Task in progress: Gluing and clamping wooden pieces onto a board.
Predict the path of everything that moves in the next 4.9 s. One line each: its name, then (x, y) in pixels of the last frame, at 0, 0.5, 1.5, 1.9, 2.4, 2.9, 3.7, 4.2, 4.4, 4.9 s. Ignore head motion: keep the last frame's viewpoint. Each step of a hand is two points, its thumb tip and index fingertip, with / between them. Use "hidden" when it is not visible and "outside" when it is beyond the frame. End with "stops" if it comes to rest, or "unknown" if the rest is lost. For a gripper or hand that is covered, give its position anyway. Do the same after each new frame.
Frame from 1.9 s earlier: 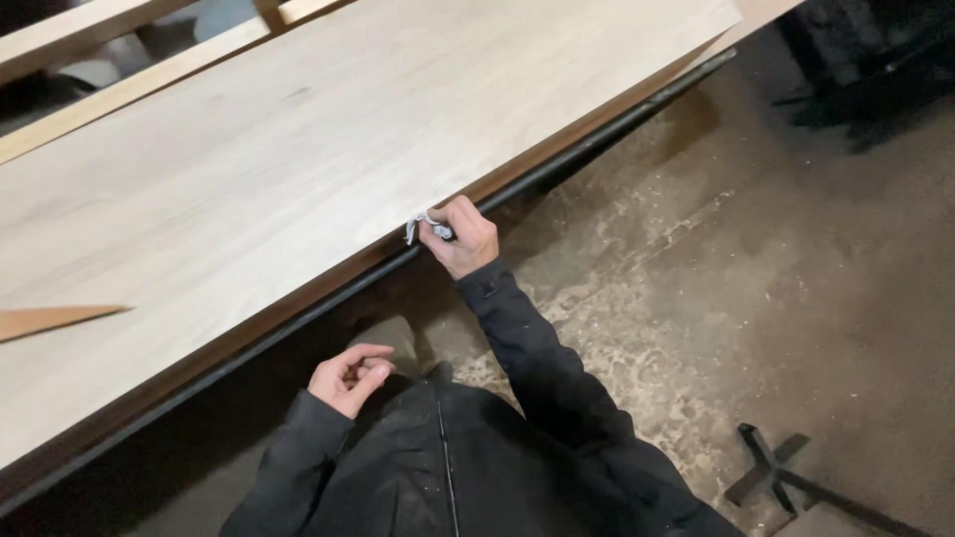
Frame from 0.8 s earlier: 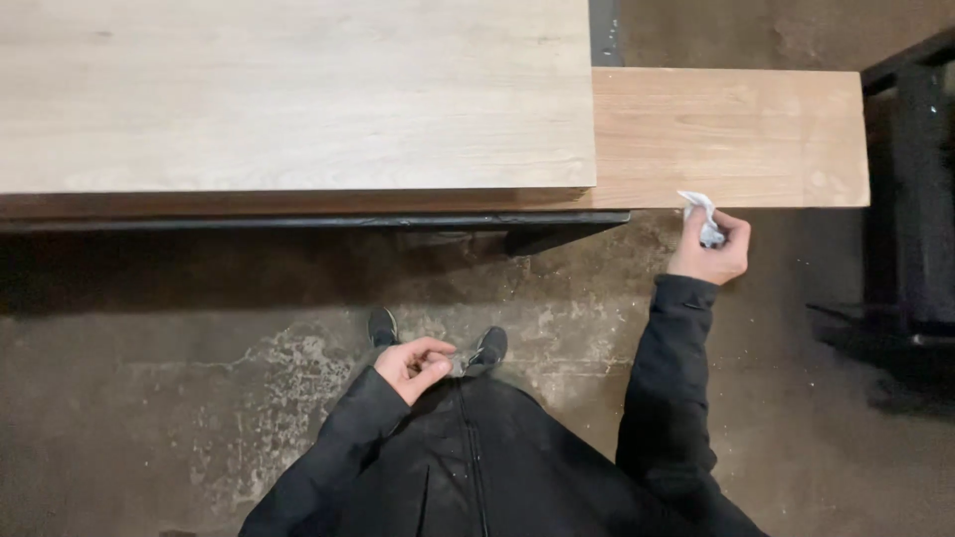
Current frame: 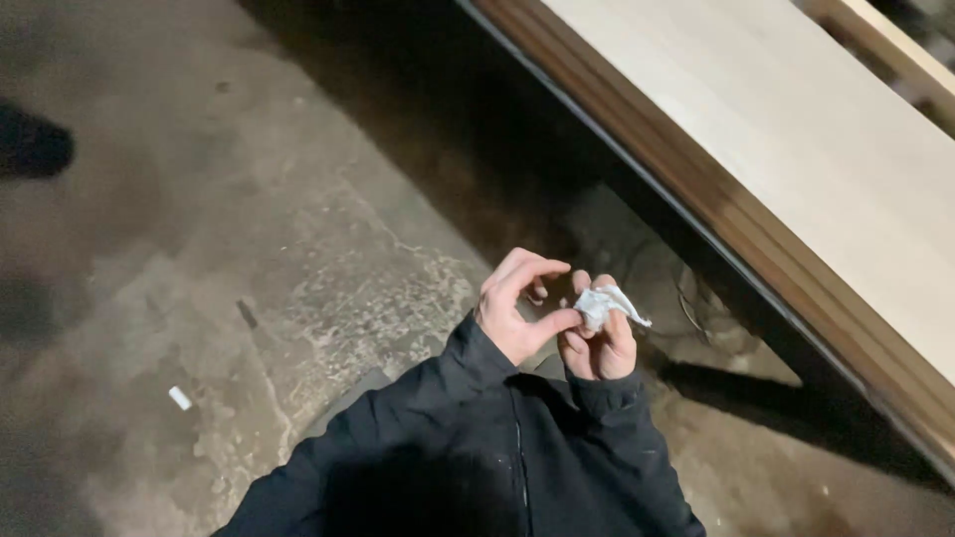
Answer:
small white rag: (603, 306) (367, 199) outside outside outside outside outside outside outside outside
left hand: (577, 313)/(564, 268) (353, 217)/(312, 174) (198, 16)/outside outside outside outside outside outside outside outside
right hand: (619, 311)/(603, 289) (375, 217)/(378, 208) outside/(503, 6) outside outside outside outside outside outside outside

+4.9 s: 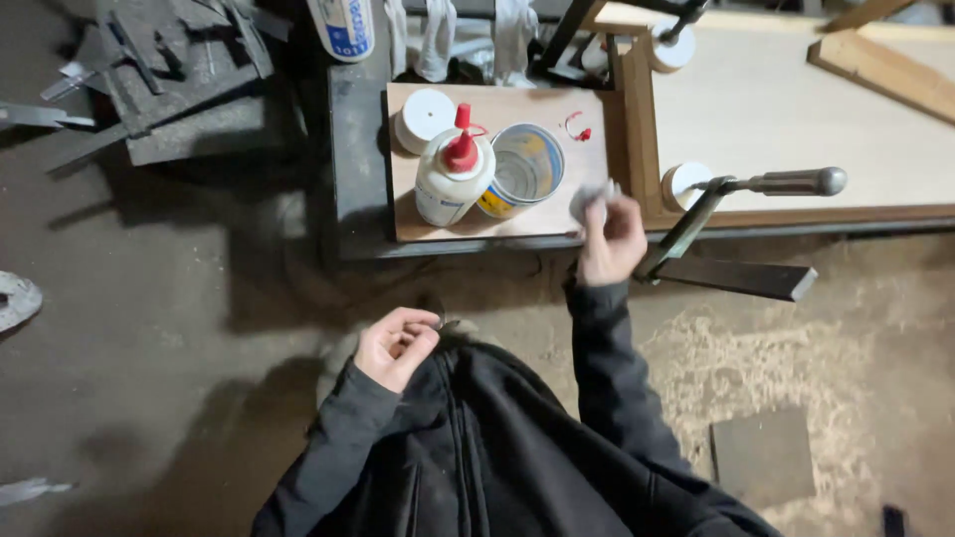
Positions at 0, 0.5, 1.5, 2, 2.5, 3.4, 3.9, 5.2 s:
small white rag: (592, 203) (578, 16) hidden hidden hidden (518, 284) (520, 267) (565, 130)
left hand: (435, 337)/(436, 322) (326, 278)/(334, 266) (271, 228)/(283, 219) (265, 207)/(283, 199) (284, 209)/(303, 203) (297, 214)/(316, 207) (296, 210)/(315, 203) (287, 213)/(301, 203)
right hand: (594, 205)/(600, 203) (563, 41)/(563, 32) (567, 105)/(582, 109) (582, 177)/(590, 183) (556, 210)/(563, 211) (514, 280)/(525, 279) (517, 270)/(529, 268) (565, 136)/(575, 133)

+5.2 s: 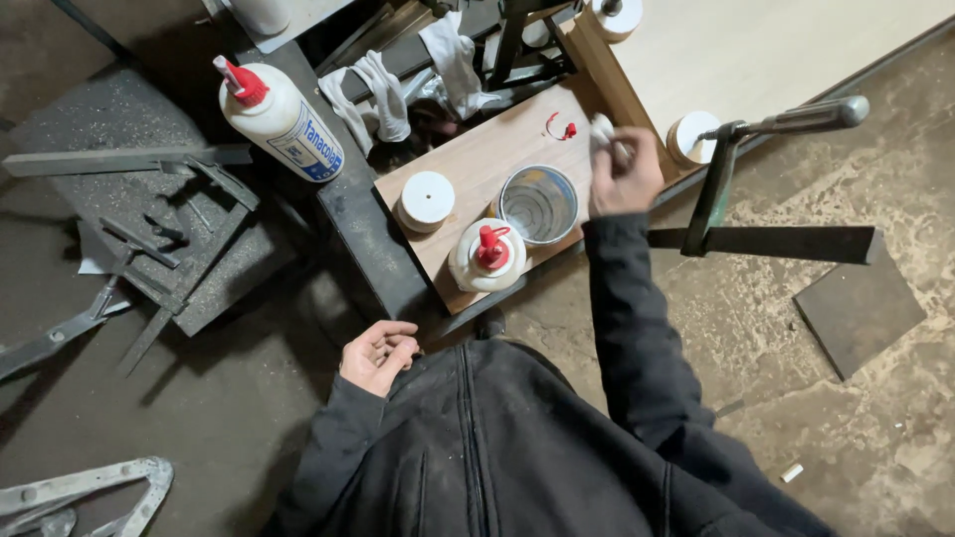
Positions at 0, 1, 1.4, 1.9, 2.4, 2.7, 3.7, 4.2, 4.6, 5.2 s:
small white rag: (604, 139) hidden hidden hidden (633, 327) (632, 317) (448, 225) stops
white-faced wooden disc: (428, 197) (428, 197) (428, 197) (428, 197) (428, 197) (428, 197) (428, 197) (428, 197) (393, 257) (371, 352)
left hand: (409, 346)/(412, 330) (353, 396)/(356, 379) (346, 394)/(351, 379) (349, 395)/(355, 379) (372, 386)/(379, 369) (399, 392)/(405, 374) (381, 414)/(383, 395) (363, 320)/(350, 301) (405, 277)/(385, 214) (368, 357)/(343, 312)
right hand: (606, 143)/(616, 136) (551, 113)/(554, 108) (566, 146)/(575, 143) (607, 212)/(614, 216) (609, 363)/(625, 336) (608, 368)/(628, 329) (470, 230)/(452, 183) (607, 324)/(612, 300) (620, 408)/(640, 376) (632, 411)/(635, 413)

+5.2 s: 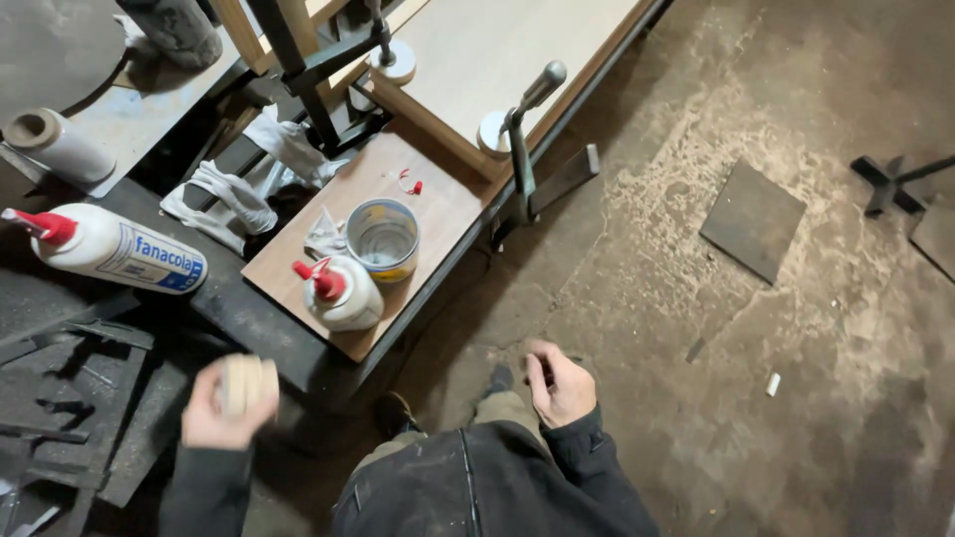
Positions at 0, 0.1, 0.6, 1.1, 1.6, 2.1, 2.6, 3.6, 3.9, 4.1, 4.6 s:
white-faced wooden disc: (254, 385) (331, 430) (689, 282) (753, 174) outside outside outside outside outside outside outside
white-faced wooden disc: (240, 385) (306, 428) (638, 288) (702, 196) (700, 77) (729, 25) outside outside outside outside outside
white-faced wooden disc: (227, 386) (289, 424) (625, 282) (685, 191) (688, 80) (714, 26) outside outside outside outside outside
long wooden slat frame: (306, 33) (306, 33) (306, 33) (306, 33) (306, 33) (306, 33) (306, 33) outside outside outside outside
left hand: (272, 400)/(236, 365) (319, 441)/(295, 399) (656, 301)/(643, 269) (707, 204)/(700, 187) (717, 83)/(699, 72) (739, 43)/(722, 8) outside outside outside outside outside
right hand: (523, 361)/(527, 362) (559, 354)/(563, 314) (673, 336)/(699, 257) (717, 213)/(760, 160) (789, 37)/outside outside outside outside outside outside outside

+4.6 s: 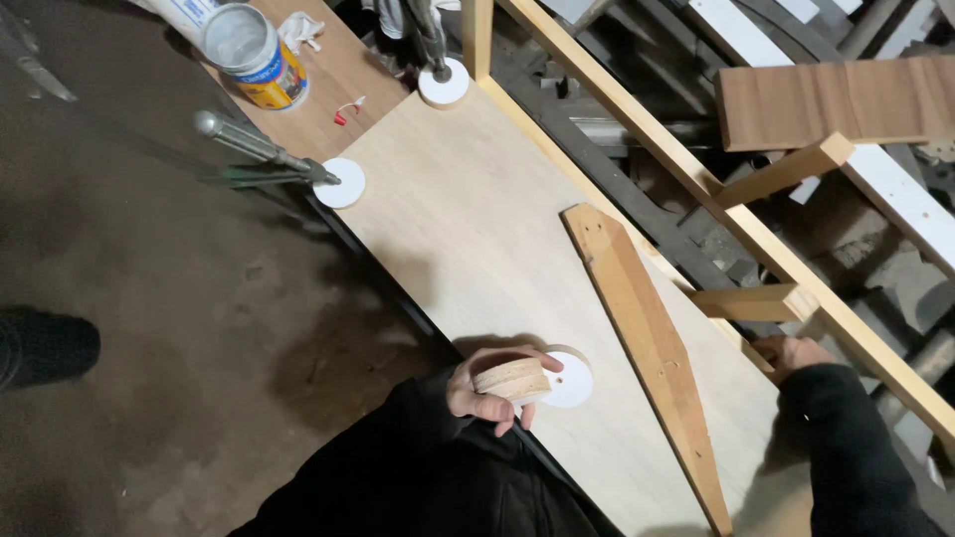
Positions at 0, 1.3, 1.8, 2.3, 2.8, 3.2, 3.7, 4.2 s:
white-faced wooden disc: (564, 377) (590, 395) (509, 519) outside (632, 462) (637, 493) outside outside
white-faced wooden disc: (515, 383) (496, 379) (470, 462) (461, 486) (439, 520) (436, 528) outside outside
white-faced wooden disc: (507, 370) (491, 359) (467, 440) (451, 464) (428, 501) (424, 512) (430, 516) (450, 535)
long wooden slat frame: (791, 291) outside outside outside outside outside hidden hidden
left hand: (508, 409)/(552, 362) (490, 393)/(535, 354) (463, 475)/(508, 451) (460, 489)/(493, 476) (435, 510)/(464, 501) (417, 492)/(463, 510) (440, 497)/(467, 529) (462, 531)/(478, 535)
right hand: (762, 368)/(751, 342) (595, 446)/(595, 417) (499, 509)/(557, 477) (559, 494)/(622, 471) (608, 406)/(673, 387) (620, 427)/(697, 419) outside outside

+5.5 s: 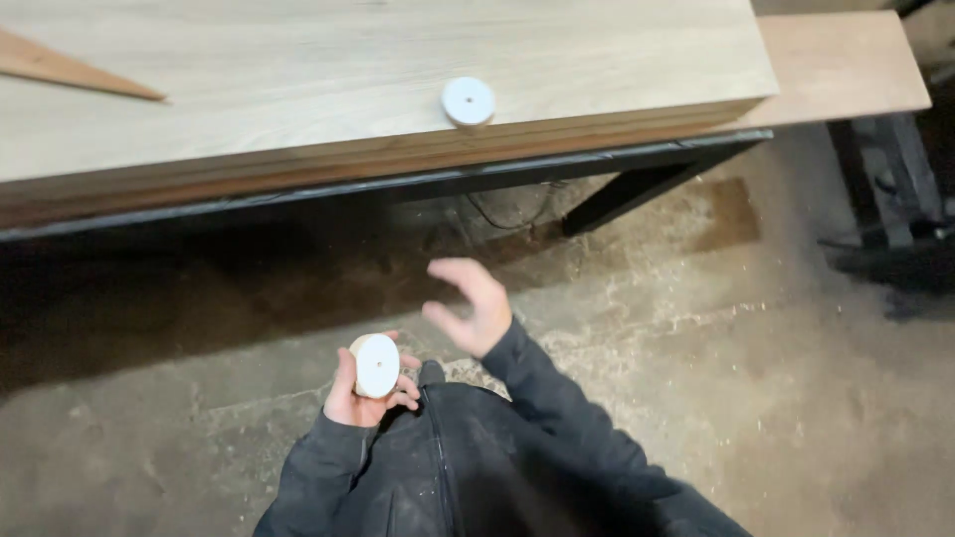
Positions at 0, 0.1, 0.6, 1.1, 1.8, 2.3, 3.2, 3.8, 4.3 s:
white-faced wooden disc: (375, 364) (383, 358) (540, 294) (765, 99) (745, 101) (780, 98) hidden hidden hidden
left hand: (340, 348)/(393, 332) (343, 336)/(407, 332) (442, 315)/(492, 327) (513, 316)/(537, 311) (564, 320)/(569, 313) (559, 328)/(563, 317) (292, 431)/(283, 409) outside outside
right hand: (430, 309)/(436, 268) (424, 350)/(430, 297) (523, 326)/(560, 267) (740, 113)/(790, 80) (735, 123)/(771, 89) (771, 113)/(830, 77) (354, 369)/(359, 373) outside outside

